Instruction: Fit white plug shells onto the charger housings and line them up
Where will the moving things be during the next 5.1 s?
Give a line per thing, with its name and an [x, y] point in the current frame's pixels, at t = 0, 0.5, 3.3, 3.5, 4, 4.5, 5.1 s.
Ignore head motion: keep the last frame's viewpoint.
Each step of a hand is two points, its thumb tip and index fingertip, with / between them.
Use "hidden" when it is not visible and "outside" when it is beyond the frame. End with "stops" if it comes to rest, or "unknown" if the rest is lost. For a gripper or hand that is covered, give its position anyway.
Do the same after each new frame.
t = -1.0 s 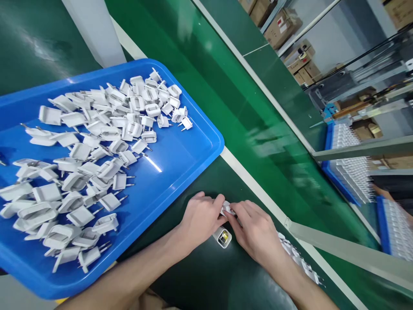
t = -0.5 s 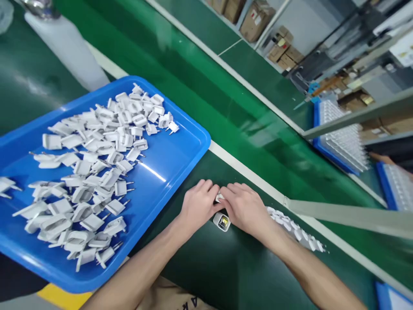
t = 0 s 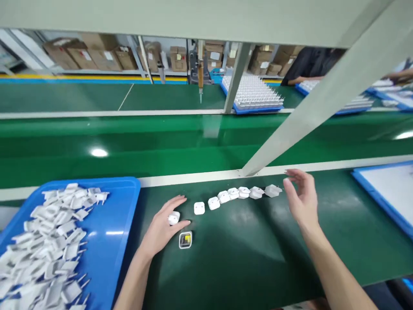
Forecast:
open white charger housing with circuit board: [185, 240] [185, 240] [185, 240] [193, 236] [203, 220] [215, 216] [209, 230]
white charger with plug shell: [174, 218] [228, 197] hidden hidden hidden hidden hidden
bunch of assembled white chargers: [236, 195] [251, 186] hidden [301, 204] stops
left hand: [187, 218]/[186, 198] [238, 205]/[238, 178] [130, 266]/[133, 253] [185, 248]/[181, 227] [199, 231]/[201, 224] [183, 236]/[188, 232] [207, 245]/[198, 222]
right hand: [283, 178]/[286, 169] [258, 206]/[259, 179] [195, 234]/[194, 215] [190, 239]/[187, 233] [200, 218]/[197, 201] [215, 214]/[210, 208] [205, 226]/[201, 223]

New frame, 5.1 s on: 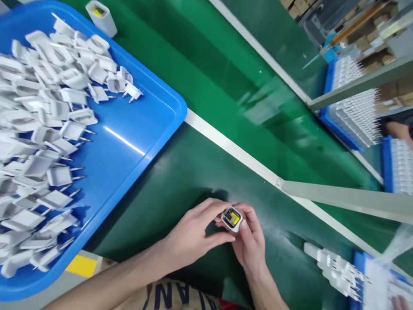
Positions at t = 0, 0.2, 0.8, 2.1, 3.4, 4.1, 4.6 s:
open white charger housing with circuit board: [232, 219] [228, 221] [220, 223] [221, 217] [223, 224] [225, 223] [218, 228]
left hand: [229, 235]/[233, 207] [229, 230]/[230, 212] [217, 224]/[228, 217] [220, 229]/[227, 209] [226, 235]/[228, 214] [224, 232]/[232, 214] [221, 235]/[233, 211]
right hand: [244, 221]/[235, 210] [240, 218]/[228, 212] [237, 225]/[228, 225] [242, 217]/[237, 203] [249, 232]/[235, 227] [247, 236]/[234, 232] [224, 243]/[217, 238]

